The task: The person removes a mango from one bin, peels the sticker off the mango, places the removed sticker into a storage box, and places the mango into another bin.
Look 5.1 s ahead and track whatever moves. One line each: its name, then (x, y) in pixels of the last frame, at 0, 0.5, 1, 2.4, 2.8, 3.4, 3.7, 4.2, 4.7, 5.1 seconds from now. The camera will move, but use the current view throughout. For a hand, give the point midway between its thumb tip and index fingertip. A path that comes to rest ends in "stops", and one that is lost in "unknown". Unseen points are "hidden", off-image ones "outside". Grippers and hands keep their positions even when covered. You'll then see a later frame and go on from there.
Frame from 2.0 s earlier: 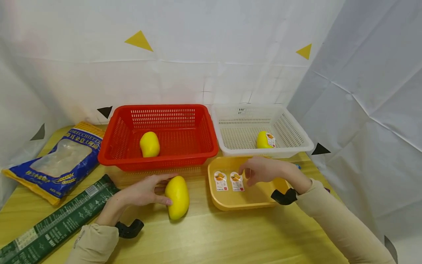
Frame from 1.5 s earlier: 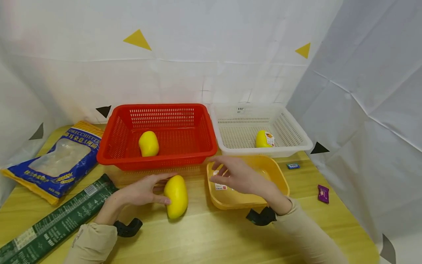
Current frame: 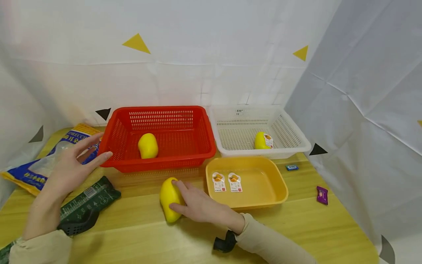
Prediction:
yellow mango: (171, 199) (170, 200) (171, 199) (170, 177) (170, 170) (170, 160) (170, 155) (168, 147) (167, 146) (168, 142)
right hand: (175, 193) (172, 196) (173, 193) (175, 172) (175, 164) (174, 153) (174, 149) (172, 142) (169, 140) (170, 135)

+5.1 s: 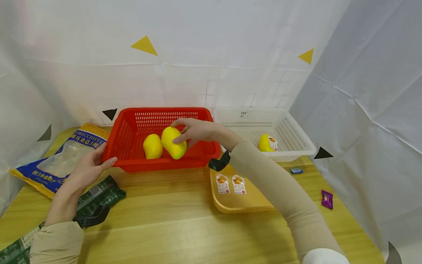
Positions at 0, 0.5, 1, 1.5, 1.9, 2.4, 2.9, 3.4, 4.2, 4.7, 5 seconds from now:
right hand: (176, 136) (177, 132) (176, 132) (176, 133) (176, 137) (176, 138) (177, 139) (182, 139) (183, 134) (184, 136) (189, 141)

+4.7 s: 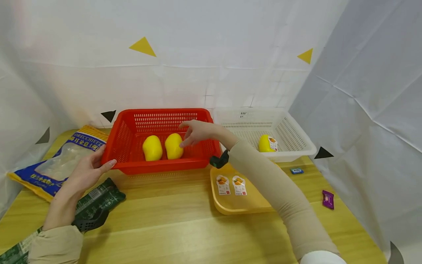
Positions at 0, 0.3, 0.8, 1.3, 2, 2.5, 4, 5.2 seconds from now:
yellow mango: (267, 144) (267, 144) (267, 144) (267, 144) (267, 144) (265, 145) (265, 137) (255, 138)
white fruit label sticker: (273, 143) (273, 143) (273, 143) (273, 143) (271, 142) (270, 141) (265, 132) (257, 133)
right hand: (183, 137) (189, 142) (231, 133) (261, 131) (271, 139) (269, 142) (265, 133) (256, 135)

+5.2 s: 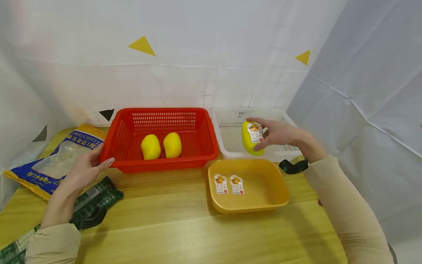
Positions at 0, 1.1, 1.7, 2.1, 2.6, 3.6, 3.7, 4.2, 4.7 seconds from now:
yellow mango: (253, 137) (209, 173) (184, 197) (180, 203) stops
white fruit label sticker: (255, 133) (212, 170) (186, 194) (181, 199) (180, 199) (182, 197) stops
left hand: (115, 149) (115, 149) (115, 149) (114, 148) (132, 144) (182, 185) (182, 186) (183, 188) (186, 189)
right hand: (253, 135) (210, 172) (184, 195) (179, 201) (180, 200) (184, 199) (184, 199) (188, 189) (188, 185)

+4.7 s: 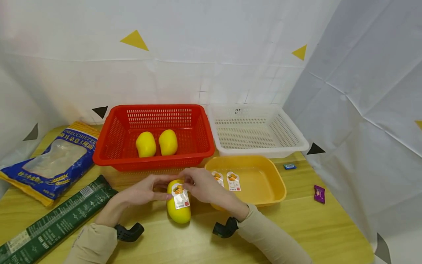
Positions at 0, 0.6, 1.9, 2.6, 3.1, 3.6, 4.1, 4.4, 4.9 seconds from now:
white fruit label sticker: (180, 196) (179, 192) (215, 175) (234, 176) (245, 183) (248, 183) stops
right hand: (184, 183) (186, 181) (221, 170) (240, 172) (252, 177) (254, 179) (254, 179) (256, 180) (252, 178)

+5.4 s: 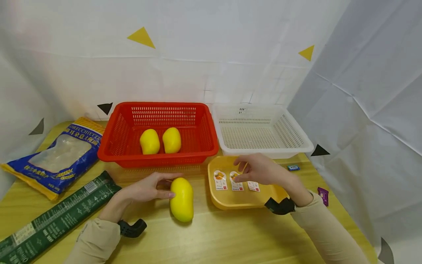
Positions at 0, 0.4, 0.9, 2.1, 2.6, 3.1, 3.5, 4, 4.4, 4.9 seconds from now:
yellow mango: (181, 199) (182, 200) (182, 199) (180, 200) (179, 201) (183, 187) (186, 172) (188, 144) (188, 133) (188, 134)
left hand: (184, 185) (183, 184) (183, 184) (115, 140) (117, 142) stops
right hand: (238, 175) (206, 179) (184, 192) (180, 193) (178, 195) (183, 182) (186, 166) (188, 137) (189, 127) (188, 128)

